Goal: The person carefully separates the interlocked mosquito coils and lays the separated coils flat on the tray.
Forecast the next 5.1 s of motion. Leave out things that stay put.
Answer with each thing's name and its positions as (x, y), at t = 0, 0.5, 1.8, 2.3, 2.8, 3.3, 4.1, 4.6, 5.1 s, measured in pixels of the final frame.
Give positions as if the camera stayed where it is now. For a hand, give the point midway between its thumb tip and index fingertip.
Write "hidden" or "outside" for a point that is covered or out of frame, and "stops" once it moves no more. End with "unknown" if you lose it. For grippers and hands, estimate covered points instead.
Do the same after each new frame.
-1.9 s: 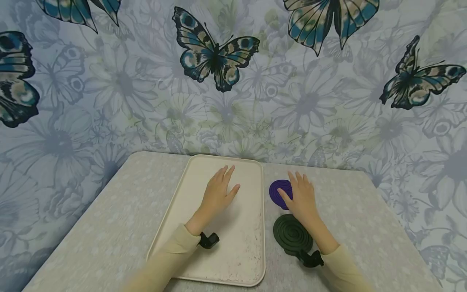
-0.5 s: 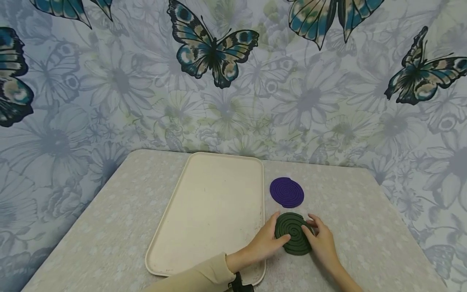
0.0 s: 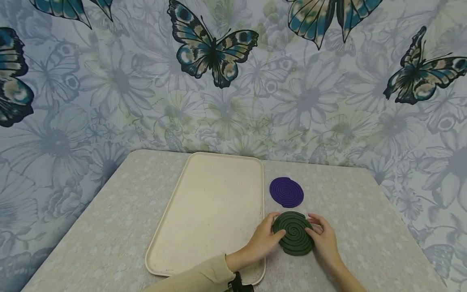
green mosquito coil: (293, 233) (290, 215) (248, 164) (256, 165) (255, 161) stops
green mosquito coil: (294, 234) (292, 215) (250, 164) (257, 165) (257, 161) (258, 159) stops
left hand: (276, 222) (265, 204) (222, 155) (242, 169) (246, 167) (249, 166) (252, 168) (247, 163) (245, 161)
right hand: (301, 220) (300, 205) (262, 163) (265, 161) (256, 159) stops

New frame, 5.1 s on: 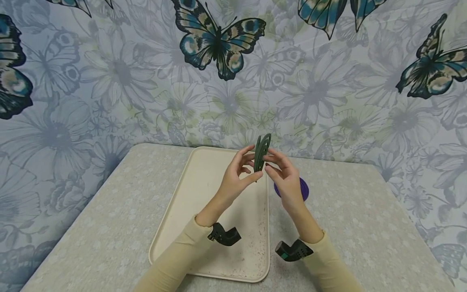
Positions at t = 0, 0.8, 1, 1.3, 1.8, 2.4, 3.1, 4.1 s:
green mosquito coil: (259, 155) (256, 156) (259, 157) (253, 155) (244, 152) stops
green mosquito coil: (263, 153) (265, 158) (265, 157) (270, 155) (267, 154) (265, 154) (265, 156) (276, 157)
left hand: (251, 157) (250, 159) (249, 159) (237, 154) (224, 152) stops
right hand: (261, 158) (263, 158) (265, 157) (276, 154) (277, 155) (277, 155) (271, 158) (284, 155)

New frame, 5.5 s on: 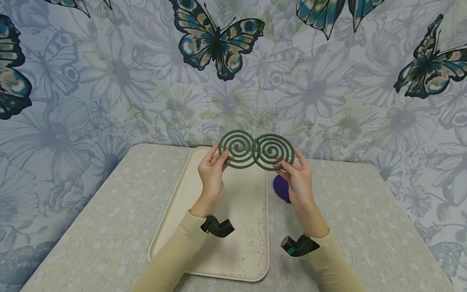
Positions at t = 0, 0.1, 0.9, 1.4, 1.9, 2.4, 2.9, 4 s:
green mosquito coil: (238, 148) (239, 147) (231, 143) (217, 155) (214, 167) stops
green mosquito coil: (274, 152) (274, 151) (276, 151) (272, 158) (260, 164) (250, 167) (247, 171) (246, 172)
purple mosquito coil: (282, 188) (282, 188) (282, 188) (282, 188) (282, 188) (282, 188) (282, 188) (294, 192)
purple mosquito coil: (282, 189) (282, 189) (282, 189) (282, 189) (282, 189) (282, 189) (282, 189) (296, 193)
left hand: (218, 146) (218, 145) (213, 145) (201, 156) (198, 164) (193, 163) (193, 163) (261, 174)
right hand: (281, 153) (282, 153) (285, 153) (279, 156) (267, 161) (255, 165) (252, 168) (285, 170)

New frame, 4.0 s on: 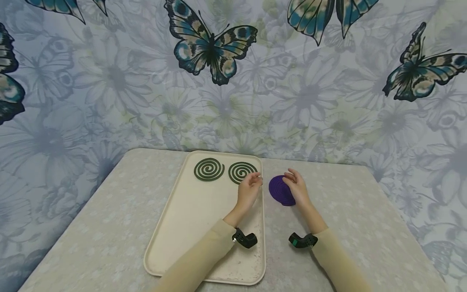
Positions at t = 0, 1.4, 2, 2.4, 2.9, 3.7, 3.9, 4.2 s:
purple mosquito coil: (283, 190) (280, 177) (259, 157) (263, 167) (261, 168) (250, 163) (247, 163) (244, 162)
purple mosquito coil: (285, 190) (281, 177) (260, 156) (264, 167) (262, 168) (256, 162) (253, 163) (251, 160)
left hand: (256, 176) (253, 169) (238, 166) (245, 170) stops
right hand: (280, 173) (286, 173) (269, 156) (261, 162) (261, 158) (251, 161) (253, 160) (249, 163)

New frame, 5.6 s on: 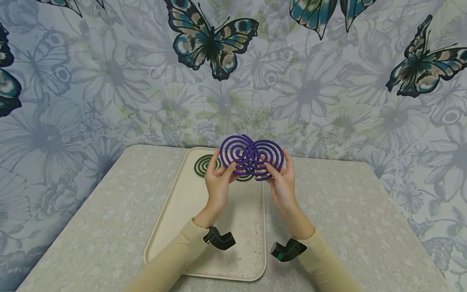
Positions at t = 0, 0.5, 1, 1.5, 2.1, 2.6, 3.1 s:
purple mosquito coil: (239, 155) (236, 156) (236, 155) (235, 152) (227, 156) (209, 179) (201, 193)
purple mosquito coil: (265, 160) (262, 163) (265, 160) (268, 159) (265, 164) (263, 173) (253, 185)
left hand: (220, 155) (218, 154) (214, 150) (217, 150) (208, 152) (190, 171) (184, 184)
right hand: (269, 156) (266, 160) (269, 157) (272, 155) (272, 161) (269, 169) (259, 180)

